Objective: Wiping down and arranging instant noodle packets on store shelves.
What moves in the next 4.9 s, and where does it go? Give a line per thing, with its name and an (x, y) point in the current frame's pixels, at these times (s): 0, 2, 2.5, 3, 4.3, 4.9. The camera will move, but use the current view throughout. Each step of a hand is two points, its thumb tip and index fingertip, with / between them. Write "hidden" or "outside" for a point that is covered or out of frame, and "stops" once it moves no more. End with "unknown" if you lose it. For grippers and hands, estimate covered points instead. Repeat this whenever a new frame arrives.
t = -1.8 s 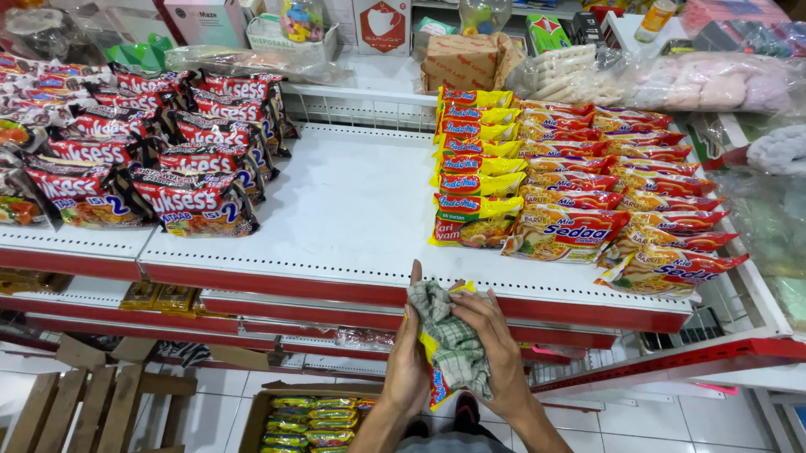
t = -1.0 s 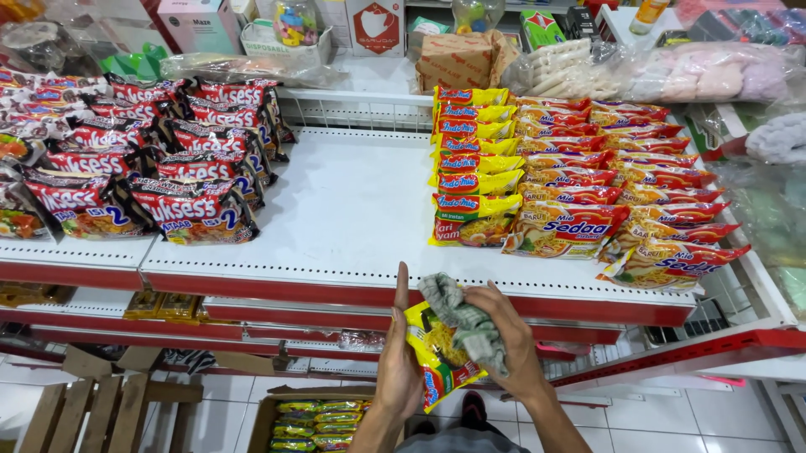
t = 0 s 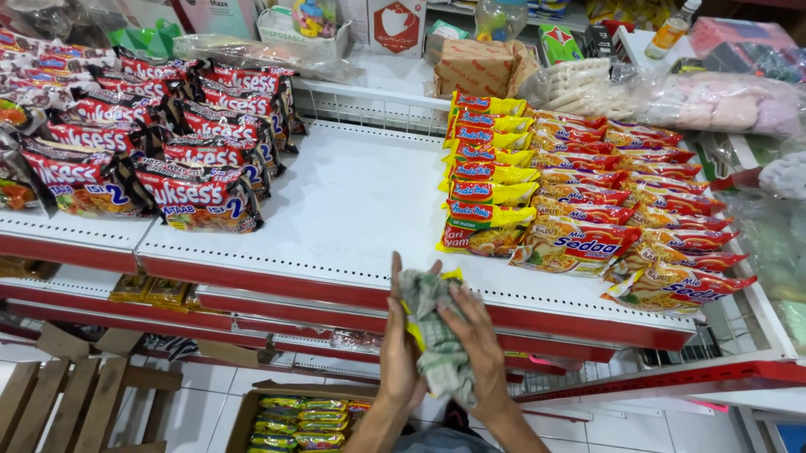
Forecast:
green checked cloth: (438, 333) hidden (451, 315) (450, 312) (416, 344) (470, 354)
yellow Indomie noodle packet: (422, 325) (454, 330) hidden hidden (435, 308) (436, 325)
left hand: (388, 295)/(395, 255) (401, 303)/(394, 273) unknown

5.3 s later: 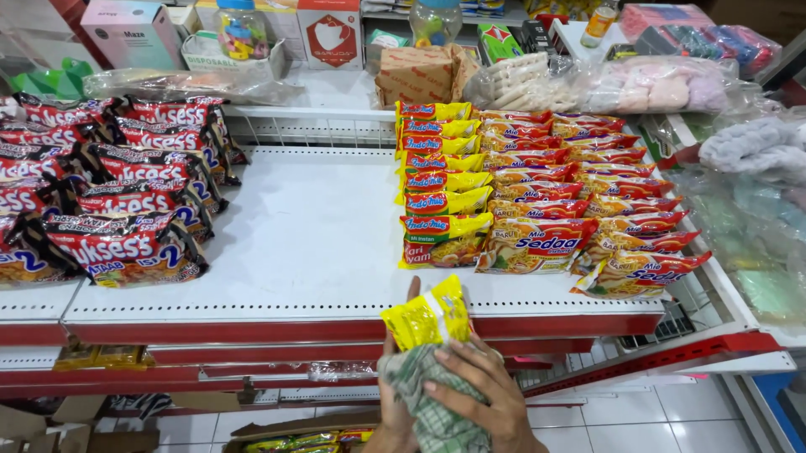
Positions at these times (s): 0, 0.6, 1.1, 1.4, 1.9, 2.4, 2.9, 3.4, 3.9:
green checked cloth: (435, 398) (458, 383) (477, 349) (416, 377) (488, 386) (476, 392) (466, 403) (463, 408) (451, 413)
yellow Indomie noodle packet: (429, 327) (425, 355) (445, 377) (378, 321) (415, 307) (470, 259) (465, 254) (449, 255) (442, 253)
left hand: (394, 325)/(425, 287) (430, 339)/(451, 322) (441, 352)/(456, 338) (372, 309)/(399, 292) (408, 296)/(400, 263) (469, 284)/(462, 211) (461, 281)/(484, 226) (431, 304)/(462, 284) (446, 320)/(447, 301)
right hand: (446, 407)/(436, 381) (452, 383)/(458, 356) (471, 378)/(477, 330) (439, 408)/(429, 394) (486, 401)/(481, 371) (479, 407)/(475, 380) (471, 418)/(464, 388) (468, 424)/(462, 391) (456, 429)/(449, 396)

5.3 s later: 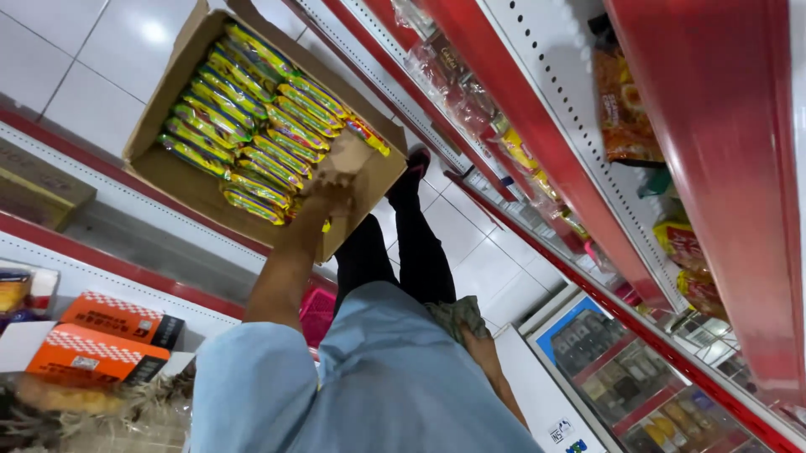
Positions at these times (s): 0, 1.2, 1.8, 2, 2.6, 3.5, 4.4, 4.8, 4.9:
green checked cloth: (458, 318) (530, 297) (713, 451) (719, 444) (703, 416) (714, 400) outside outside outside
yellow Indomie noodle packet: (325, 219) (417, 232) (619, 362) (602, 383) (580, 367) (599, 365) (630, 385) (635, 380) (657, 402)
left hand: (349, 198)/(349, 175) (413, 222)/(418, 202) (648, 350)/(655, 335) (657, 358)/(654, 329) (625, 334)/(625, 317) (642, 335)/(633, 329) (672, 369)/(666, 350) (670, 372)/(673, 354) (706, 384)/(705, 370)
right hand: (459, 320)/(465, 322) (536, 304)/(531, 290) outside outside/(754, 445) (656, 425)/(735, 416) (670, 416)/(727, 394) outside outside outside

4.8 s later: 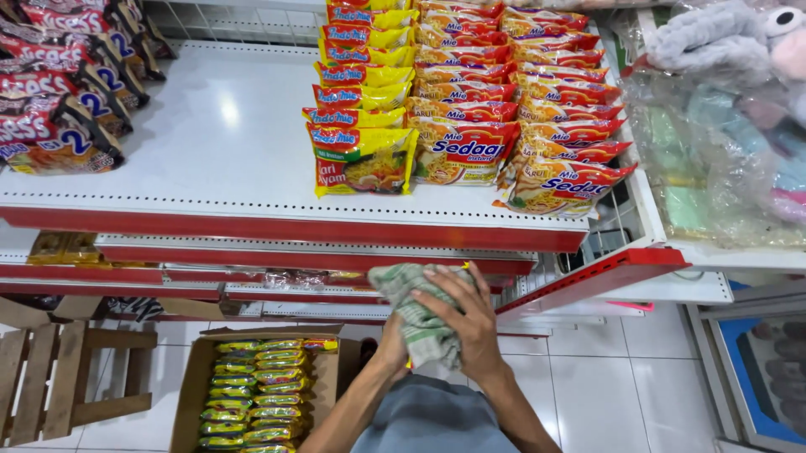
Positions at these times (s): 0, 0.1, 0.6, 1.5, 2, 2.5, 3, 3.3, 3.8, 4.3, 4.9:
green checked cloth: (419, 311) (443, 293) (431, 318) (435, 322) (471, 325) (405, 332) (382, 328) (405, 308) (440, 271) (445, 256) (427, 297)
yellow Indomie noodle packet: (422, 325) (423, 323) (409, 283) (411, 290) (403, 292) (416, 258) (414, 268) (422, 271) (407, 300) (409, 298) (384, 270)
left hand: (415, 300)/(437, 290) (404, 286)/(437, 281) (375, 263)/(435, 262) (382, 270)/(429, 268) (383, 272)/(406, 241) (401, 279)/(400, 259) (395, 288)/(420, 272) (386, 275)/(417, 255) (394, 276)/(426, 264) (398, 286)/(414, 255) (399, 284)/(385, 250)
right hand: (417, 335)/(420, 294) (432, 323)/(437, 278) (417, 334)/(421, 300) (422, 337)/(423, 304) (466, 317)/(462, 290) (403, 361)/(410, 306) (384, 347)/(380, 303) (393, 338)/(404, 284) (430, 306)/(439, 257) (434, 282)/(442, 241) (418, 314)/(441, 273)

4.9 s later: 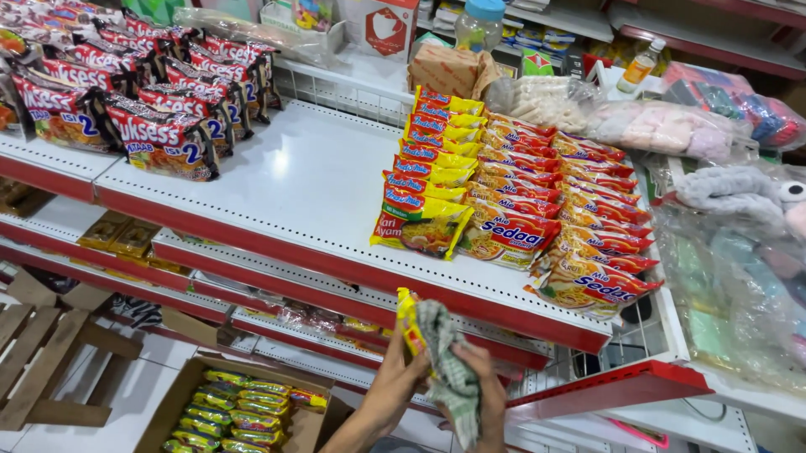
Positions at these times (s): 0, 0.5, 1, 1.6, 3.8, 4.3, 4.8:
green checked cloth: (448, 365) (397, 320) (520, 286) (485, 262) hidden hidden hidden
yellow Indomie noodle packet: (412, 330) (358, 291) (306, 158) (421, 76) hidden hidden hidden
yellow Indomie noodle packet: (309, 399) (309, 399) (309, 399) (309, 399) (309, 399) (305, 406) (288, 407)
left hand: (425, 346)/(415, 312) (350, 274)/(384, 262) (284, 126)/(316, 137) (427, 68)/(435, 60) (251, 419)/(239, 417) (295, 400)/(297, 383) (272, 402)/(266, 402)
right hand: (436, 381)/(466, 345) (406, 334)/(402, 305) (522, 291)/(520, 271) (493, 266)/(506, 261) unknown

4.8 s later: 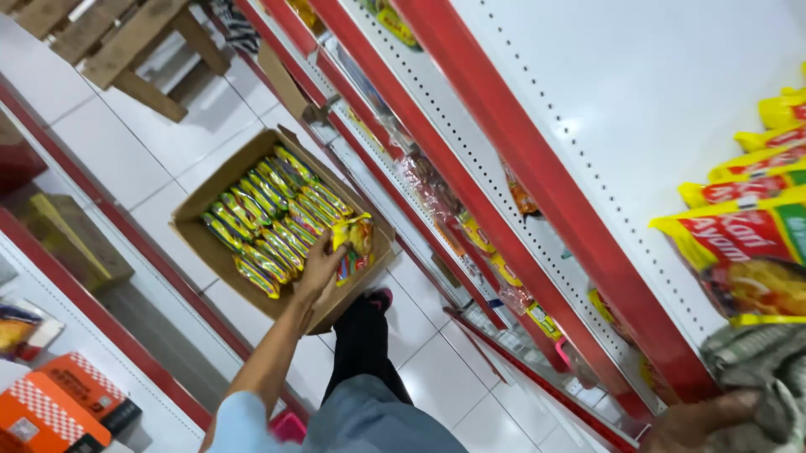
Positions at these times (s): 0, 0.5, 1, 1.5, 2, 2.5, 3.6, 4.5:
green checked cloth: hidden outside outside (710, 446) outside (782, 398) (777, 452) (781, 437)
yellow Indomie noodle packet: (354, 248) (469, 312) (584, 392) (536, 356) (608, 360) (554, 366) (724, 339) (541, 357)
left hand: (350, 248)/(342, 239) (433, 293)/(498, 262) (608, 343)/(655, 348) (590, 322)/(606, 312) (679, 311)/(706, 319) (608, 298)/(649, 317) (805, 358)/(782, 232) (619, 315)/(648, 334)

